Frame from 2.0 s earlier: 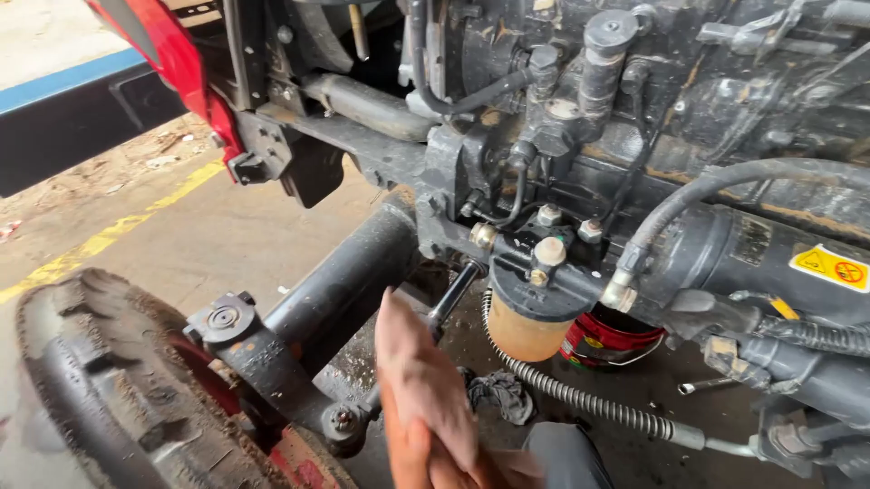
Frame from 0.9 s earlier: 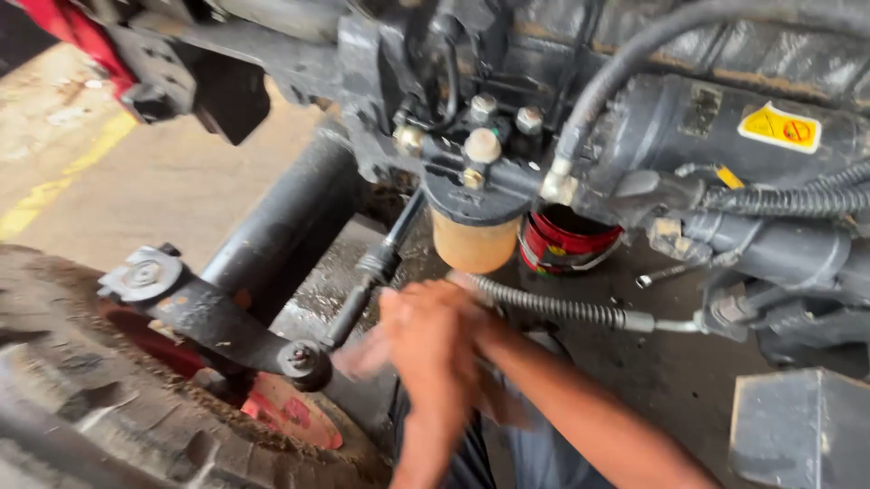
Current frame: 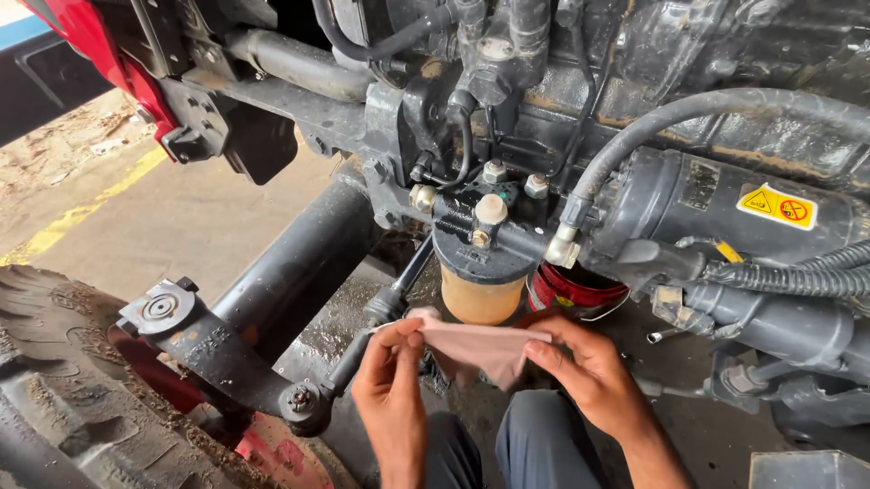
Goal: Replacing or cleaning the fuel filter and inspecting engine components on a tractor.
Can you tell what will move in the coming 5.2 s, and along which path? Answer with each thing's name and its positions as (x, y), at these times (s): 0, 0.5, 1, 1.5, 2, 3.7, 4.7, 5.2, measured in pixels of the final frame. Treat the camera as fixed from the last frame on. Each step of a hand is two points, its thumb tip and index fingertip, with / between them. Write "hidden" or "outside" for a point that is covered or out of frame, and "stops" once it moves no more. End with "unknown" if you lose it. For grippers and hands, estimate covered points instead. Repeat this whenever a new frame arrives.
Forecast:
pink cloth rag: (478, 348) (382, 461) (552, 324) (490, 175) (511, 155) hidden hidden (519, 136)
left hand: (413, 337)/(417, 324) (491, 396)/(501, 379) (401, 305)/(423, 296) (429, 137)/(452, 118) (471, 127)/(476, 126) (467, 107)/(474, 125) (484, 116)/(488, 127) (473, 106)/(481, 102)
right hand: (537, 346)/(525, 339) (499, 418)/(490, 398) (503, 354)/(505, 325) (511, 194)/(483, 184) (470, 158)/(446, 149) unknown

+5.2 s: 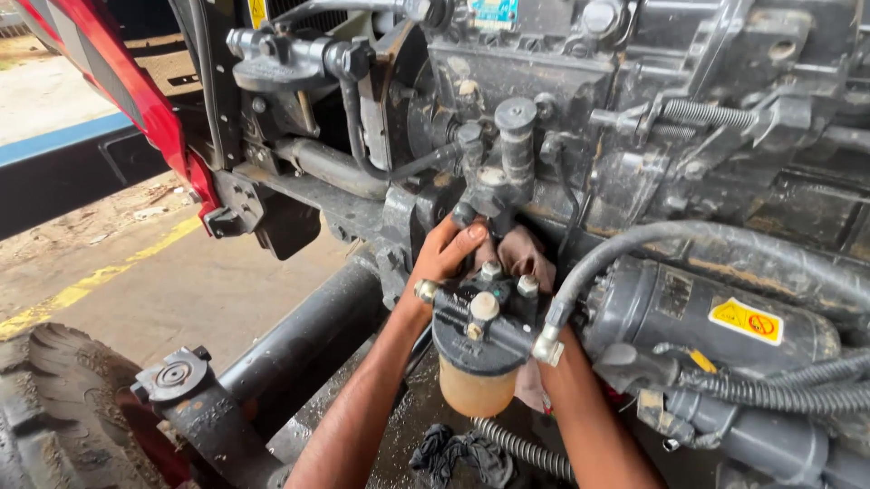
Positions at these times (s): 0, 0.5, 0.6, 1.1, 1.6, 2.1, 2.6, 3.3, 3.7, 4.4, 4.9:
pink cloth rag: (522, 255) (512, 226) (506, 241) (522, 423) outside outside outside stops
left hand: (477, 229)/(486, 222) (457, 217)/(468, 210) (456, 219)/(464, 209) (397, 309)/(418, 287) outside outside unknown
right hand: (455, 270)/(461, 256) (465, 233)/(471, 226) (479, 255)/(484, 247) (502, 409)/(492, 399) outside unknown

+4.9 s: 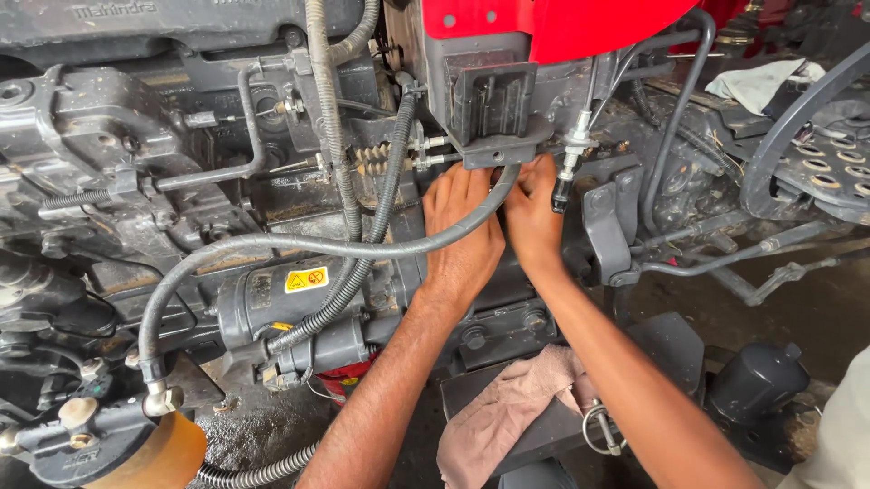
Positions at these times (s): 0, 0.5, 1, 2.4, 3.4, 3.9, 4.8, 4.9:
right hand: (503, 175)/(508, 173) (502, 176)/(504, 185) (508, 179)/(502, 184) (507, 172)/(518, 168) (509, 178)/(504, 179) (519, 167)/(507, 167) (510, 175)/(505, 180) (503, 180)/(500, 183)

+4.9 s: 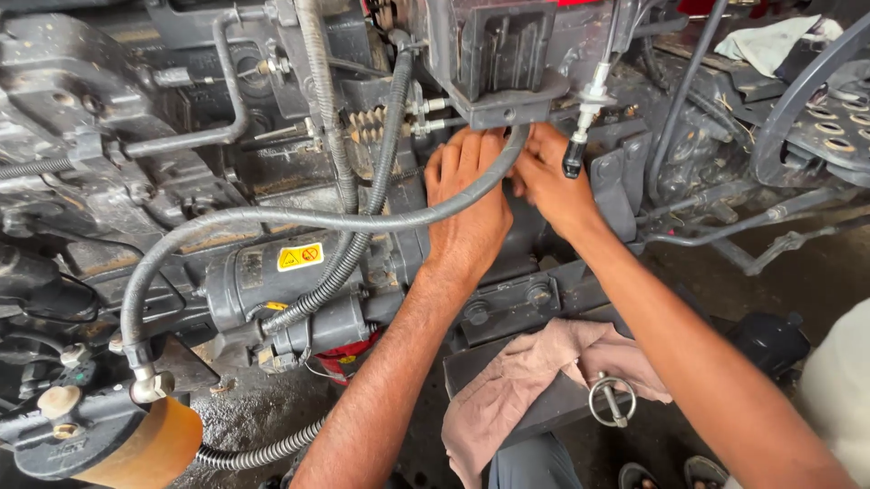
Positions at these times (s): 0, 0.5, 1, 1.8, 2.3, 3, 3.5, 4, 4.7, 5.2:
pink cloth rag: (523, 378) (523, 378) (523, 378) (523, 378) (663, 396) outside hidden hidden hidden hidden
green-handled screwdriver: hidden (858, 429) (858, 429) (858, 429) outside (863, 376) hidden hidden hidden outside
left hand: (490, 173)/(498, 132) (494, 175)/(499, 135) (499, 181)/(504, 143) (536, 274)/(548, 211) unknown
right hand: (510, 144)/(506, 148) (529, 142)/(518, 147) (516, 149)/(514, 151) (571, 231)/(577, 205) outside outside unknown

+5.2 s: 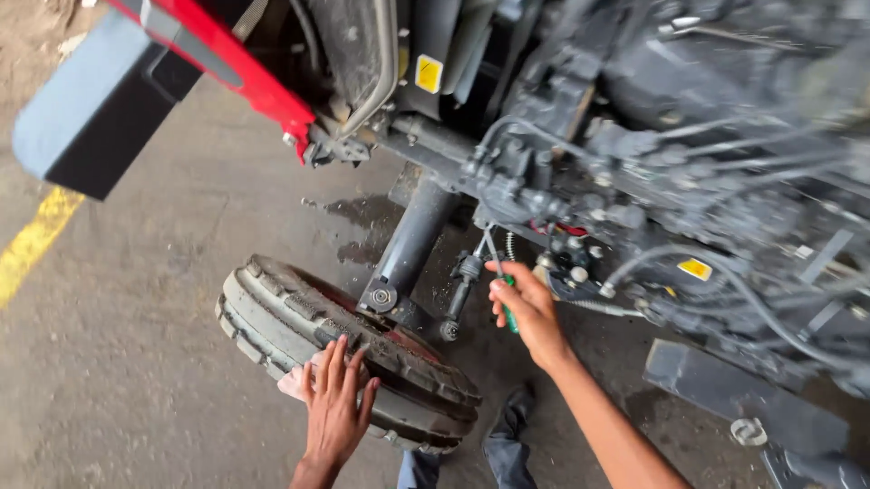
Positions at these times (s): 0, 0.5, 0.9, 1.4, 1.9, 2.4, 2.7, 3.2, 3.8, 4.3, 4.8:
pink cloth rag: (306, 378) (318, 397) (318, 397) (318, 397) (318, 397) (318, 397) (318, 397) hidden hidden hidden hidden
green-handled screwdriver: (503, 278) (521, 287) (515, 252) (532, 289) (549, 325) (565, 359) (591, 414) outside outside outside outside
left hand: (373, 377)/(359, 348) (500, 234)/(510, 231) (501, 231)/(506, 217) (515, 234)/(506, 225) (499, 242)/(481, 218) (459, 268)/(457, 266) (539, 378)/(547, 390) outside outside outside outside
right hand: (497, 286)/(488, 270) (518, 266)/(503, 270) (517, 250)/(503, 260) (513, 247)/(499, 255) (496, 250)/(487, 262) (571, 361)/(561, 380) (599, 441)/(597, 410) outside outside unknown

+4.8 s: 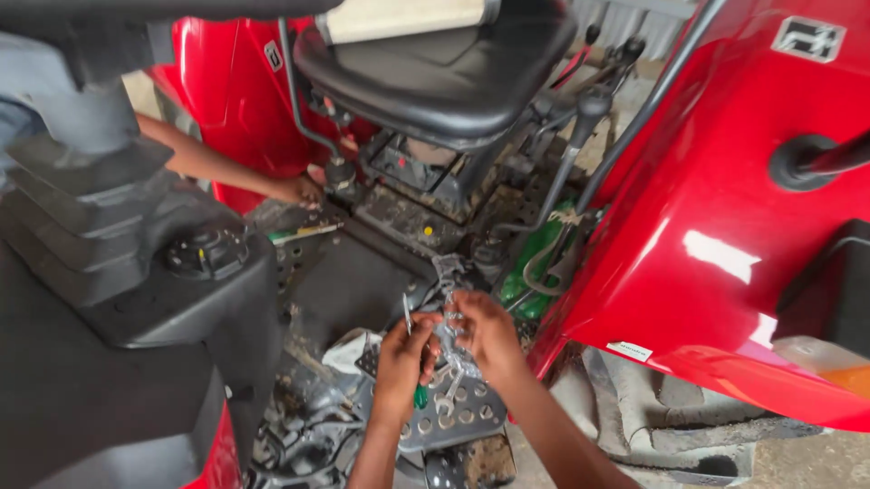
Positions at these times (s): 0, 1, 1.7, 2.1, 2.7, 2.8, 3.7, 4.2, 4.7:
green-handled screwdriver: (415, 356) (515, 264) (526, 249) (507, 282) (459, 308) (430, 327) (465, 318) (493, 302) hidden
grey cloth rag: (442, 278) (442, 278) (442, 278) (442, 278) (442, 278) (442, 278) (442, 278) (455, 258) (470, 207)
left hand: (424, 322)/(439, 325) (413, 335)/(425, 333) (430, 334)/(443, 332) (452, 341)/(462, 341) (435, 334)/(441, 332) (433, 333)/(440, 337) (453, 388)/(455, 387) (450, 404)/(454, 403) (443, 409)/(449, 406)
right hand: (467, 300)/(460, 296) (518, 258)/(514, 269) (531, 244)/(527, 261) (515, 273)/(512, 289) (468, 317)/(465, 332) (445, 343)/(445, 356) (463, 314)/(471, 311) (499, 252)/(498, 251) (531, 186)/(534, 180)

